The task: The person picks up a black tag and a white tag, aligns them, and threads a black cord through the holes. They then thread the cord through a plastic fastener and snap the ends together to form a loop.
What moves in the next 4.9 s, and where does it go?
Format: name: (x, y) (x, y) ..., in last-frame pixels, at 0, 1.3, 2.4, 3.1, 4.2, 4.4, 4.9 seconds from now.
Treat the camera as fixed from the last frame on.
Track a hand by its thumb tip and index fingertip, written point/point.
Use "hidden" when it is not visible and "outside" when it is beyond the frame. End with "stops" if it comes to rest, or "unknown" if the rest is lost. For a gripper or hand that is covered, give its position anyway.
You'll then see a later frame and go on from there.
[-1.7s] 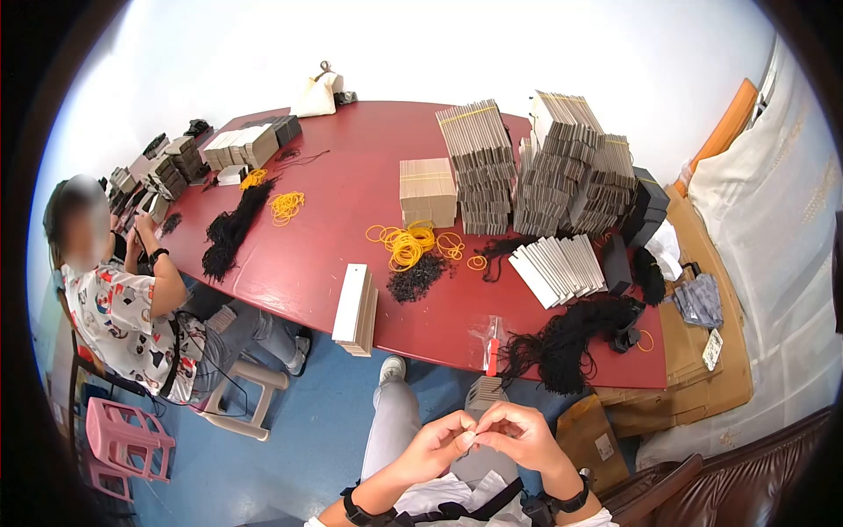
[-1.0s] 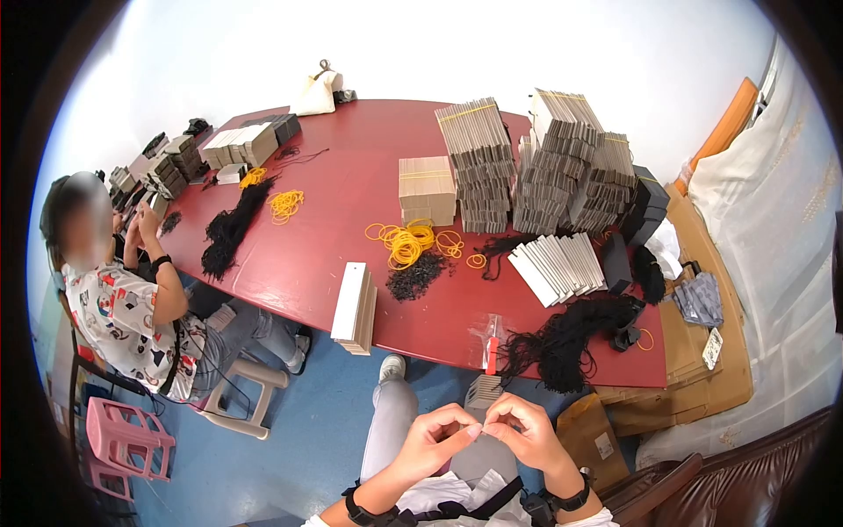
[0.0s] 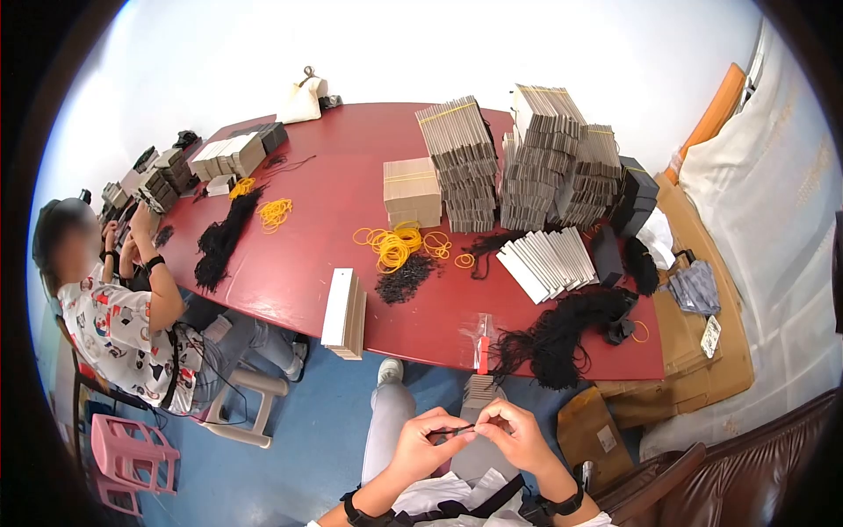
black cord: (454, 430) (458, 425) (456, 420) (455, 422) (465, 431) (480, 435) (472, 440)
right hand: (477, 427)/(481, 423) (477, 435)/(477, 420) (481, 428)/(477, 414) (487, 430)/(482, 415) (491, 439)/(487, 424) (476, 442)/(474, 421) (492, 443)/(494, 439)

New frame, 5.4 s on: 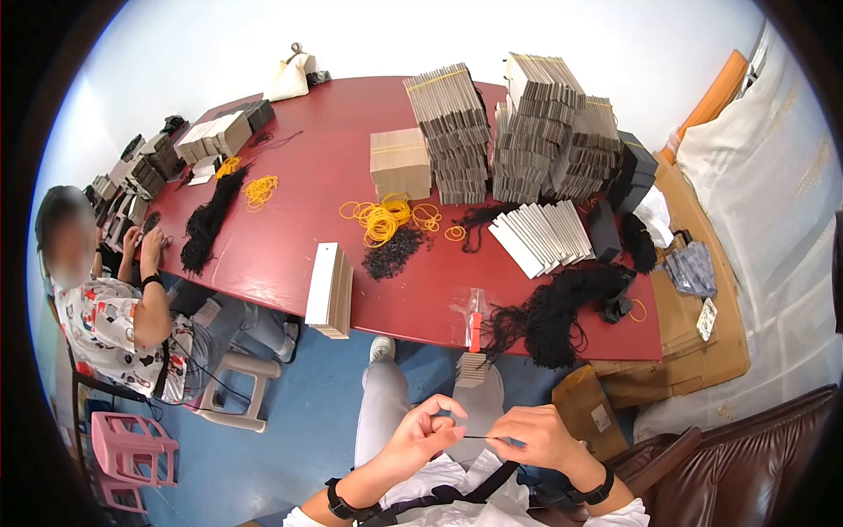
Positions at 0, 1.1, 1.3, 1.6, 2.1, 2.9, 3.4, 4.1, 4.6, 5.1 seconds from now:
black cord: (474, 437) (479, 422) (484, 409) (477, 417) (467, 428) (497, 380) (472, 381) (474, 381) (477, 387) (465, 395)
left hand: (462, 428)/(461, 415) (445, 423)/(446, 413) (447, 403)/(446, 394) (432, 389)/(440, 387) (428, 394)/(423, 394) (462, 383)/(462, 381) (455, 388)/(465, 381) (459, 385)/(463, 380) (468, 389)/(468, 384) (466, 395)/(465, 391)
right hand: (492, 439)/(496, 437) (515, 429)/(511, 421) (526, 419)/(524, 415) (515, 427)/(514, 423) (506, 440)/(505, 439) (525, 383)/(525, 385) (484, 416)/(482, 418) (481, 426)/(479, 429) (482, 428)/(480, 430) (498, 423)/(493, 421)

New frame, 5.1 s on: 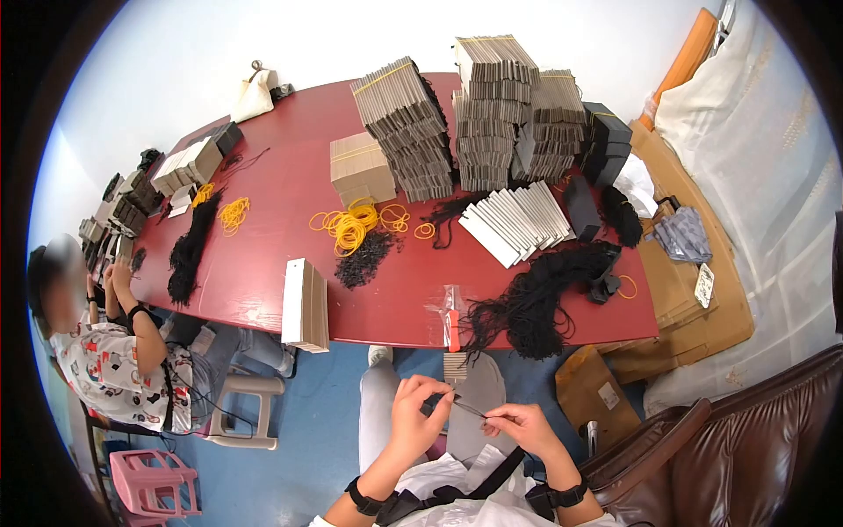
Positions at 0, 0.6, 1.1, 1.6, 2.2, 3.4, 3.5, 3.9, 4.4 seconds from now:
black cord: (448, 397) (452, 406) (426, 422) (414, 365) hidden hidden hidden hidden hidden
paired black and white tags: (470, 408) (482, 418) (478, 410) (474, 402) (476, 231) hidden hidden hidden hidden
left hand: (449, 397)/(448, 392) (462, 427)/(466, 421) (459, 418)/(463, 402) (388, 334)/(380, 328) (408, 269)/(407, 260) (391, 297)/(376, 275) (394, 307)/(385, 285) (390, 313)/(384, 291) (397, 327)/(393, 307)
right hand: (490, 421)/(484, 419) (473, 417)/(474, 406) (453, 443)/(451, 403) (482, 417)/(469, 395) (490, 251)/(500, 243) (391, 365)/(394, 358) (406, 353)/(411, 346) (460, 326)/(467, 321) (465, 328)/(469, 324)

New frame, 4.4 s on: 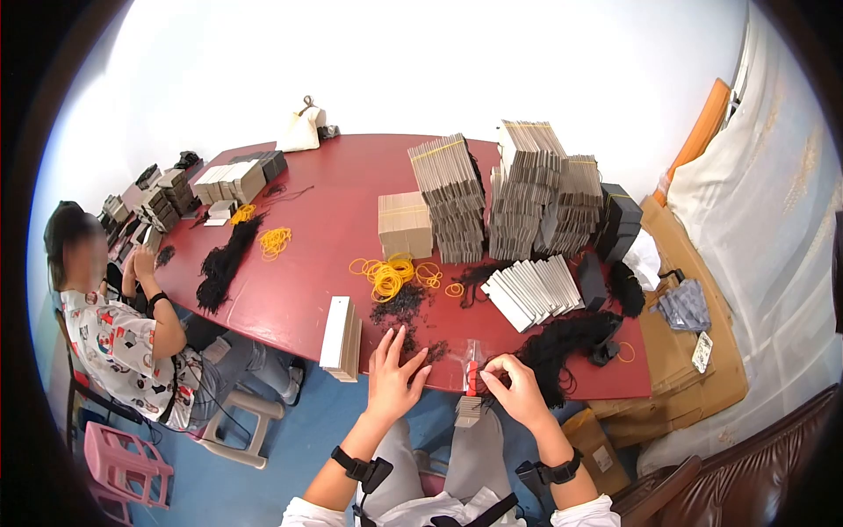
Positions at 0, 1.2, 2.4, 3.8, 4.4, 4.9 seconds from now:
black cord: (494, 377) (488, 380) (483, 384) (459, 404) (459, 406) (461, 411)
left hand: (425, 368)/(423, 351) (425, 368)/(417, 362) (414, 353)/(411, 351) (447, 403)/(438, 377) (449, 406)/(441, 378) (453, 409)/(456, 403)
right hand: (485, 375)/(489, 371) (481, 383)/(486, 380) (480, 382)/(482, 379) (462, 406)/(466, 393) (464, 405)/(466, 398) (469, 408)/(470, 404)

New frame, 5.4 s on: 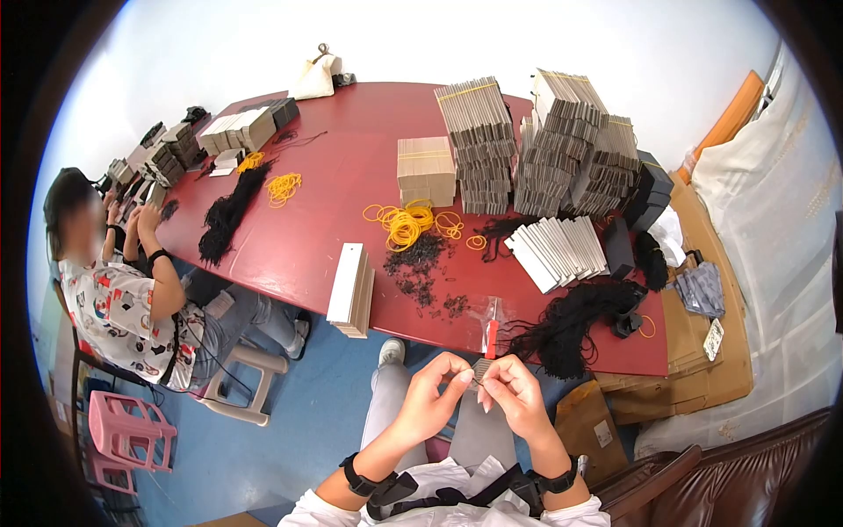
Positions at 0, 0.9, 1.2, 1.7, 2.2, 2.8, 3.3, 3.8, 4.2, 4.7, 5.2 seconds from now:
black cord: (477, 382) (429, 392) (444, 409) (435, 392) (443, 408) (443, 419) (470, 404) (475, 405) (468, 394) (468, 403) (459, 421)
left hand: (466, 375)/(467, 373) (393, 356)/(392, 359) (424, 407)/(420, 403) (416, 381)/(419, 384) (454, 413)/(451, 409) (461, 427)/(463, 414) (461, 411)/(460, 405) (461, 412)/(460, 407) (454, 408)/(454, 405) (452, 403)/(452, 398) (476, 425)/(477, 423)
right hand: (488, 380)/(488, 378) (485, 429)/(477, 421) (483, 397)/(488, 388) (462, 440)/(466, 434) (474, 451)/(465, 440) (465, 420)/(449, 402) (484, 391)/(475, 390) (487, 397)/(471, 389) (485, 414)/(475, 387) (486, 421)/(489, 411) (482, 428)/(492, 415)

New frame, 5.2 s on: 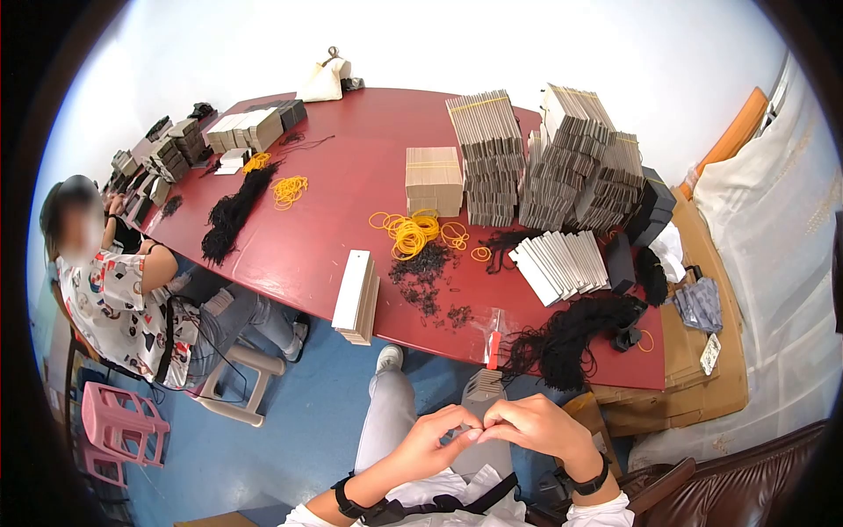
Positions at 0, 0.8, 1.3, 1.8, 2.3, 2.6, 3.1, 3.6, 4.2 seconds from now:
black cord: (461, 430) (485, 439) (483, 439) (483, 440) (478, 429) (466, 421) (471, 431) (465, 424) (459, 414)
left hand: (477, 434)/(479, 432) (480, 441)/(484, 445) (479, 440)/(484, 444) (476, 440)/(483, 444) (469, 425)/(472, 424) (471, 426)/(476, 422) (480, 437)/(483, 434) (472, 434)/(476, 427) (472, 413)/(471, 406)
right hand: (484, 437)/(494, 424) (492, 438)/(493, 431) (489, 438)/(490, 433) (487, 440)/(489, 434) (492, 430)/(498, 422) (487, 427)/(493, 420) (490, 433)/(489, 426) (489, 432)/(491, 420) (487, 416)/(490, 409)

